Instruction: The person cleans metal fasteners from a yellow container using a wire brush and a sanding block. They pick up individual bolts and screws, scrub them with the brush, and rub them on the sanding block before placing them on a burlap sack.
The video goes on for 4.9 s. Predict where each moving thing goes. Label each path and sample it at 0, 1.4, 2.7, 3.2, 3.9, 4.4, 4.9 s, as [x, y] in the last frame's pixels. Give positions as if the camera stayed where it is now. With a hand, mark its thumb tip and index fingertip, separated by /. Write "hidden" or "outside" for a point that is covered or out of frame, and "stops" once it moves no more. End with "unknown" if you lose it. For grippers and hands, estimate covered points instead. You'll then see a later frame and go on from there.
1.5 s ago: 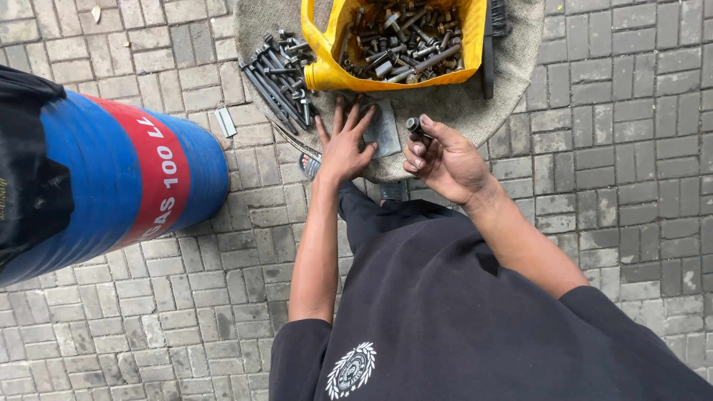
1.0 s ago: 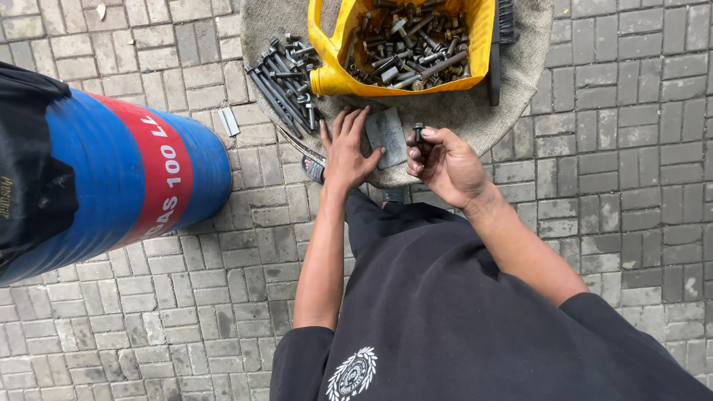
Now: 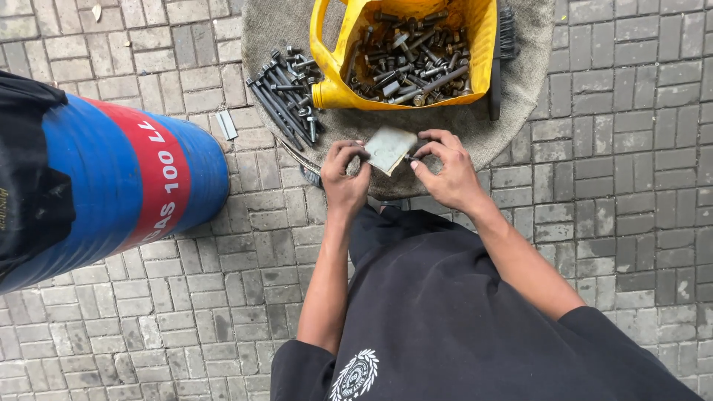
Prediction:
gray folded sandpaper: [390, 149] [393, 153] [394, 153] [394, 153] [396, 153] [398, 154] [407, 171]
left hand: [366, 156]/[367, 155] [393, 183]/[388, 152] [391, 182]/[387, 151] [392, 182]/[387, 151] [393, 182]/[388, 151] [385, 160]/[378, 153] [399, 165]/[400, 161]
right hand: [417, 164]/[419, 159] [403, 152]/[411, 146] [414, 155]/[411, 164] [410, 167]/[414, 169] [414, 157]/[421, 152] stops

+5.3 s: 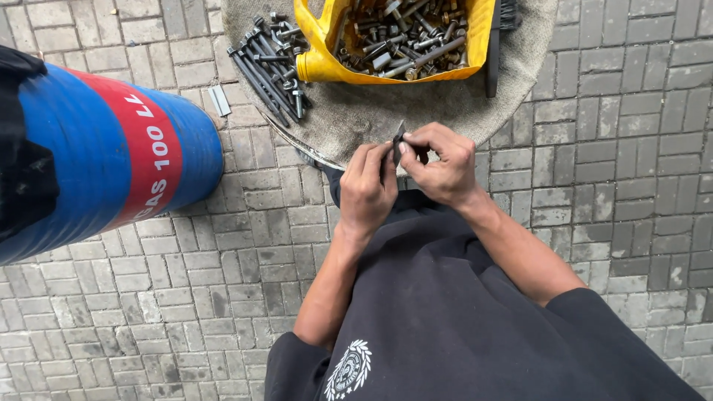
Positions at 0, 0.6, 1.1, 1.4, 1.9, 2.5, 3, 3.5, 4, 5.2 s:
short dark bolt: [400, 141] [407, 153] [415, 165] [415, 169] [424, 187] [422, 186] [419, 198] [410, 206] [408, 211] [417, 204]
gray folded sandpaper: [397, 147] [392, 175] [395, 187] [388, 185] [397, 202] [392, 206] [389, 204] [384, 208] [383, 207] [390, 214]
left hand: [389, 151]/[392, 145] [392, 164]/[389, 149] [408, 178]/[390, 141] [394, 171]/[388, 173] [409, 173]/[408, 169] [404, 181]/[403, 177] [400, 179]/[402, 177] [395, 183]/[395, 181] [395, 182]/[394, 182] [401, 187]/[401, 185]
right hand: [403, 142]/[404, 143] [410, 156]/[414, 155] [422, 171]/[426, 165] [422, 174]/[427, 167] [424, 193]/[435, 188] [424, 186]/[428, 192] [418, 200]/[425, 203] [411, 210]/[419, 213] [409, 229]/[415, 228] [417, 226]/[422, 221]

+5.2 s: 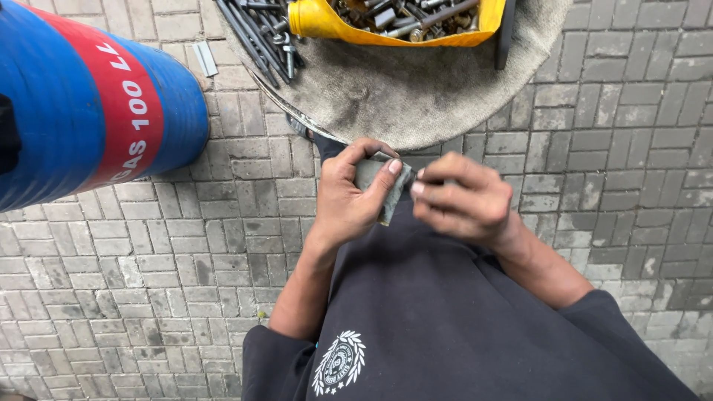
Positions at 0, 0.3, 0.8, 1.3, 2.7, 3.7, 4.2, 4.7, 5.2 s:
short dark bolt: [413, 178] [407, 194] [406, 192] [411, 184] [415, 187] [429, 131] [346, 112] hidden hidden
gray folded sandpaper: [383, 187] [381, 189] [378, 190] [380, 190] [385, 190] [382, 187] [304, 141] [310, 102] [352, 77]
left hand: [397, 159]/[397, 156] [398, 163]/[398, 160] [393, 166]/[393, 163] [396, 166]/[396, 161] [400, 165]/[399, 162] [398, 167]/[397, 163] [304, 120]/[306, 114] [316, 98]/[313, 87] [362, 82]/[358, 66]
right hand: [412, 202]/[417, 197] [404, 211]/[413, 212] [404, 215]/[411, 209] [409, 204]/[417, 200] [409, 204]/[419, 205] [426, 136]/[430, 143] [346, 104]/[341, 103] [305, 168]/[258, 175] [523, 81]/[442, 151]

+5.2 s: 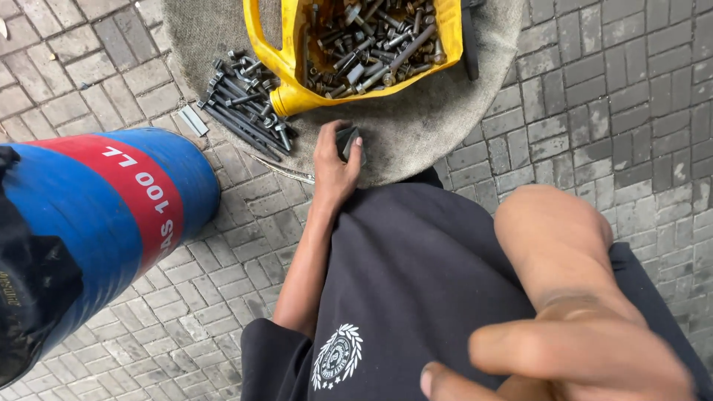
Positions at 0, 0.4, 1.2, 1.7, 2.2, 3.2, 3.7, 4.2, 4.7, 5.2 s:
long steel bolt: hidden hidden hidden [372, 57] [358, 87] [363, 93] [374, 106] [362, 126] [386, 100] [351, 108]
wire brush: [470, 29] [470, 29] [470, 29] [470, 29] [476, 1] outside [457, 72] [418, 71] [403, 120] [420, 98]
left hand: [357, 140]/[348, 125] [329, 127]/[323, 117] [329, 127]/[323, 119] [332, 119]/[337, 105] [358, 114]/[378, 126] [360, 121]/[379, 143] [371, 131]/[389, 159] [357, 152]/[375, 178] [385, 159]/[379, 173] [350, 134]/[368, 162]
right hand: [512, 245]/[466, 296] outside/[427, 3] [376, 55]/[365, 55] [369, 64]/[362, 65] [458, 37]/[473, 19] [493, 37]/[501, 2] [461, 26]/[425, 70] [433, 45]/[430, 74] [424, 82]/[405, 107] [435, 68]/[426, 91]

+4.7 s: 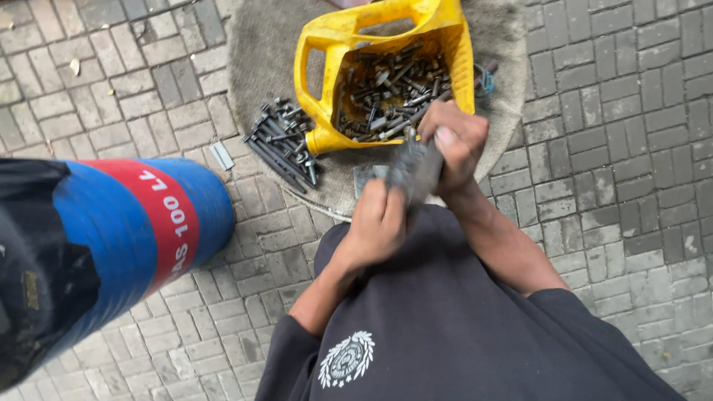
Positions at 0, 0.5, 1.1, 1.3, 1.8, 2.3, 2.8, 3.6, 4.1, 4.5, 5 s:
long steel bolt: [408, 145] [379, 148] [402, 156] [405, 156] [381, 159] [403, 156] [398, 145] [410, 151] [401, 166] [400, 158] [415, 182]
wire brush: [419, 167] [432, 151] [441, 148] [448, 149] [424, 145] [432, 159] [447, 154] [451, 148] [425, 139] [456, 158] [428, 147]
left hand: [403, 193]/[397, 206] [376, 169]/[389, 194] [400, 176]/[412, 195] [405, 174]/[407, 190] [375, 183]/[394, 202] [396, 182]/[408, 190] [386, 159]/[403, 179] [393, 169]/[415, 177] [392, 188]/[405, 182] [397, 181]/[405, 184] [408, 208]/[420, 215]
right hand: [441, 129]/[424, 150] [449, 123]/[441, 141] [454, 124]/[445, 143] [460, 119]/[447, 141] [448, 121]/[433, 145] [443, 125]/[423, 148] [455, 124]/[435, 139] [455, 113]/[446, 127] [445, 101]/[439, 126] [473, 103]/[452, 138] [443, 118]/[437, 143]

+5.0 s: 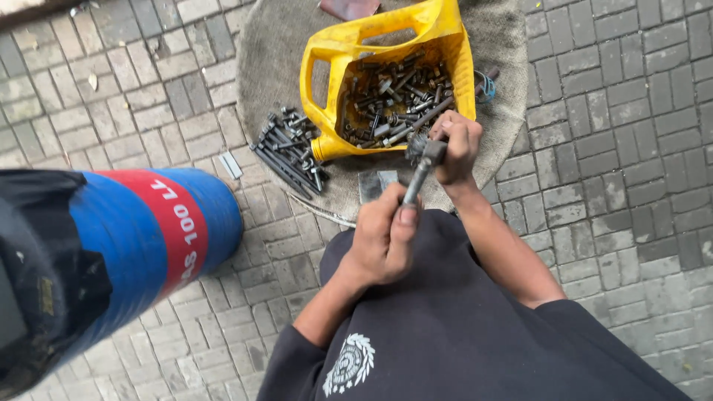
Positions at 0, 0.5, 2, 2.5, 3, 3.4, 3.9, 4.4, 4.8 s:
long steel bolt: [416, 183] [409, 160] [406, 151] [400, 146] [396, 153] [402, 155] [406, 153] [411, 156] [416, 155]
wire brush: [430, 150] [457, 175] [443, 162] [453, 149] [437, 141] [436, 145] [442, 146] [438, 164] [443, 166]
left hand: [409, 208]/[420, 216] [405, 174]/[413, 180] [403, 170]/[414, 171] [397, 168]/[411, 169] [387, 175]/[403, 179] [395, 174]/[410, 178] [401, 172]/[414, 175] [405, 177]/[420, 179] [405, 176]/[420, 176]
right hand: [444, 121]/[438, 146] [471, 127]/[452, 149] [459, 109]/[439, 143] [474, 103]/[456, 135] [458, 104]/[447, 133] [455, 104]/[443, 133] [460, 101]/[445, 134] [456, 113]/[442, 146] [463, 117]/[443, 150]

